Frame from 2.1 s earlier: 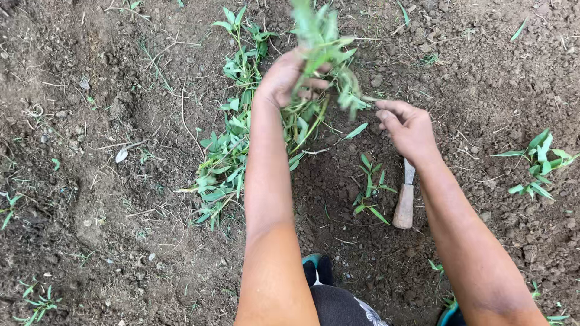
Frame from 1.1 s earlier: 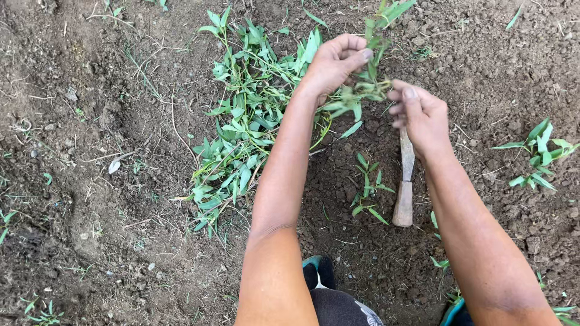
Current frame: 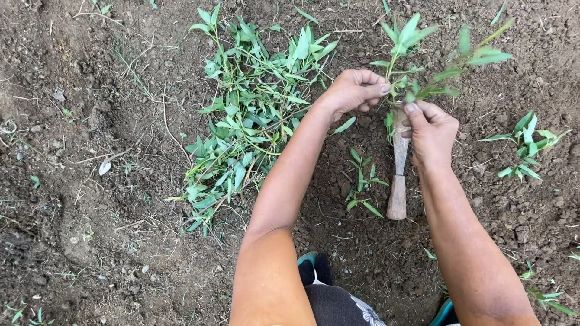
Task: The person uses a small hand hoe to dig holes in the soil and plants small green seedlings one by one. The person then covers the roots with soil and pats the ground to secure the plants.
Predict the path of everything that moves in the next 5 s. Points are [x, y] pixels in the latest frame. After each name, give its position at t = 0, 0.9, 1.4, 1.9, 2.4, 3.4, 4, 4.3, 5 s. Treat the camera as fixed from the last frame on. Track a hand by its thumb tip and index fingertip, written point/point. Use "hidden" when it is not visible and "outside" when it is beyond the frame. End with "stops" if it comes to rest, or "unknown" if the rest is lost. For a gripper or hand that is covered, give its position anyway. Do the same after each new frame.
small bunch of green seedlings: [421, 68] [483, 75] [421, 102] [405, 88] [405, 94] [405, 89] [424, 67] [415, 72] [437, 86]
left hand: [385, 91]/[384, 92] [387, 121]/[380, 118] [400, 113]/[394, 115] [407, 119]/[405, 111] [404, 113]/[406, 109] [257, 65]/[258, 59] [378, 80]/[381, 84] [417, 98]/[421, 96] [281, 93]/[279, 87]
right hand: [408, 107]/[407, 104] [470, 106]/[465, 107] [424, 127]/[420, 127] [417, 124]/[413, 122] [423, 124]/[421, 122] [411, 119]/[406, 119] [427, 104]/[422, 100] [424, 116]/[421, 107] [421, 120]/[418, 123]

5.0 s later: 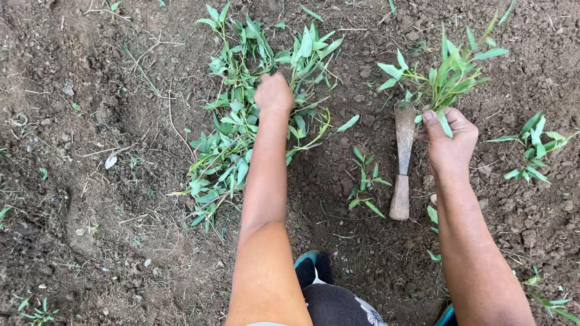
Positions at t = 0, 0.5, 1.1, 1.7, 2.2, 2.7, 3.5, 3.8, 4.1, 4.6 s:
small bunch of green seedlings: [444, 77] [434, 79] [414, 76] [507, 67] [475, 85] [523, 122] [469, 88] [452, 86] [448, 82] [401, 46]
large pile of leafy green cuttings: [249, 116] [249, 115] [238, 116] [248, 94] stops
left hand: [285, 86]/[284, 80] [309, 106]/[308, 85] [283, 61]/[272, 51] [387, 35]/[388, 25] [445, 66]/[447, 59] [395, 65]/[400, 62] [456, 116]/[458, 109] [451, 121]/[451, 121] [450, 114]/[443, 115] [413, 72]/[406, 63]
right hand: [427, 112]/[423, 116] [419, 117]/[417, 121] [400, 113]/[399, 115] [467, 97]/[464, 96] [449, 118]/[446, 120] [494, 141]/[486, 139] [471, 121]/[474, 120] [466, 130]/[467, 123] [432, 159]/[457, 141] [415, 201]/[430, 181]

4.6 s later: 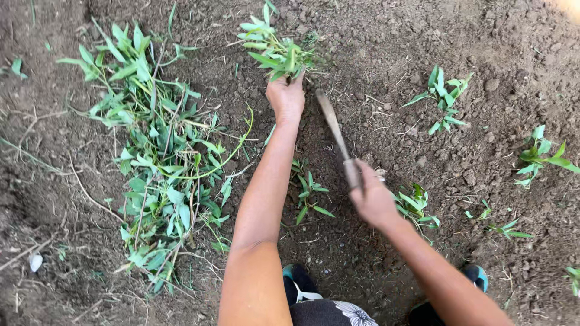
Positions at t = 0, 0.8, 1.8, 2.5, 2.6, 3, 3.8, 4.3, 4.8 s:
small hand hoe with wooden handle: [342, 147] [383, 114] [368, 116] [404, 106] [429, 126] [354, 132] [383, 122] [353, 123] [365, 126]
small bunch of green seedlings: [281, 50] [294, 54] [294, 59] [287, 61] [287, 63] [292, 69] [297, 73] stops
left hand: [303, 68]/[294, 62] [307, 78]/[299, 69] [306, 80]/[300, 71] [304, 79]/[298, 75] [304, 81]/[298, 77] [306, 83]/[299, 76] [308, 87]/[302, 81] [304, 87]/[299, 82] [308, 82]/[301, 77]
right hand: [357, 180]/[362, 156] [405, 158]/[405, 134] [389, 147]/[391, 132] [420, 151]/[417, 123] [444, 161]/[437, 131] [373, 150]/[370, 140] [400, 151]/[402, 135] [369, 146]/[371, 135] [380, 146]/[377, 136]

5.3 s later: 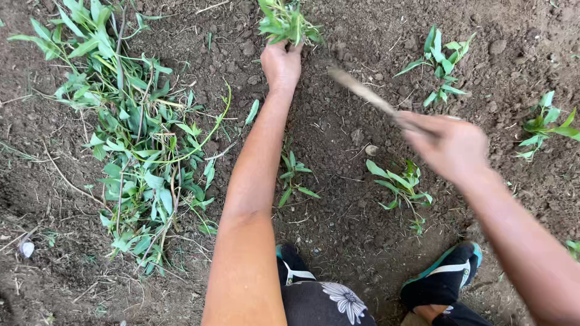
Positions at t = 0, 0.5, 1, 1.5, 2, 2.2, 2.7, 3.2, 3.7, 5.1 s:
small hand hoe with wooden handle: [382, 105] [379, 112] [415, 112] [388, 109] [375, 93] [406, 117] [404, 93] [362, 94] [347, 100] [422, 101]
small bunch of green seedlings: [287, 23] [275, 22] [277, 22] [285, 25] [283, 18] [284, 27] [285, 30] [284, 23] [289, 25] [291, 25]
left hand: [300, 41]/[293, 35] [296, 37]/[288, 33] [296, 39]/[288, 31] [294, 35]/[286, 29] [291, 38]/[284, 28] [291, 40]/[286, 34] [293, 40]/[287, 32] [292, 37]/[283, 27] [294, 40]/[287, 31] [300, 38]/[294, 31]
right hand: [400, 130]/[396, 113] [402, 121]/[382, 115] [423, 139]/[422, 113] [406, 143]/[406, 122] [400, 128]/[399, 117] [412, 140]/[414, 120] [423, 118]/[421, 100] [393, 124]/[390, 111] [362, 126]/[363, 113] [449, 116]/[445, 105]

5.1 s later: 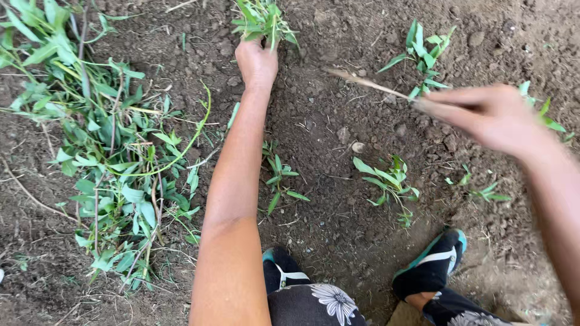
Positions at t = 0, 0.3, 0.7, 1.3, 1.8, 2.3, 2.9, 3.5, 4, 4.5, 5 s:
small hand hoe with wooden handle: [397, 93] [338, 115] [386, 101] [373, 98] [347, 105] [359, 74] [394, 95] [371, 68] [355, 88] [338, 94] [398, 87]
small bunch of green seedlings: [265, 22] [267, 26] [270, 19] [267, 26] [268, 28] [268, 22] [285, 17] [263, 15] [262, 17] [265, 18] [267, 18]
left hand: [275, 35]/[268, 27] [280, 39]/[273, 30] [275, 35]/[269, 25] [274, 38]/[268, 27] [279, 33]/[270, 28] [281, 37]/[273, 32] [294, 27]/[285, 27] [276, 32]/[270, 26] [285, 36]/[281, 38] [282, 34]/[276, 30] [282, 31]/[276, 27]
right hand: [423, 108]/[419, 97] [349, 127]/[353, 105] [419, 131]/[414, 111] [389, 123]/[391, 102] [373, 125]/[371, 122] [378, 99]/[384, 82] [414, 115]/[423, 99] [397, 97]/[400, 82] [373, 112]/[381, 92] [379, 127]/[363, 111] [415, 116]/[406, 96]

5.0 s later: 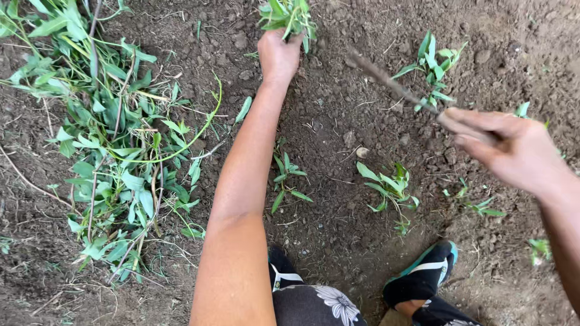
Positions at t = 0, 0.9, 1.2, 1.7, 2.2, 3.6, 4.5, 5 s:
small hand hoe with wooden handle: [419, 101] [343, 99] [393, 105] [350, 111] [376, 74] [411, 30] [352, 4] [380, 54]
small bunch of green seedlings: [289, 17] [293, 17] [291, 15] [319, 35] [331, 47] [327, 55] [324, 44] [336, 34]
left hand: [302, 32]/[297, 28] [302, 30]/[296, 25] [304, 30]/[299, 27] [310, 50]/[315, 40] [310, 55]/[315, 52] [305, 62]/[309, 61] [307, 58]/[310, 60] [310, 52]/[313, 54]
right hand: [433, 131]/[425, 110] [358, 130]/[357, 111] [411, 123]/[403, 109] [369, 139]/[370, 119] [379, 101]/[376, 87] [409, 47]/[406, 50] [363, 31]/[355, 5] [396, 67]/[379, 63]

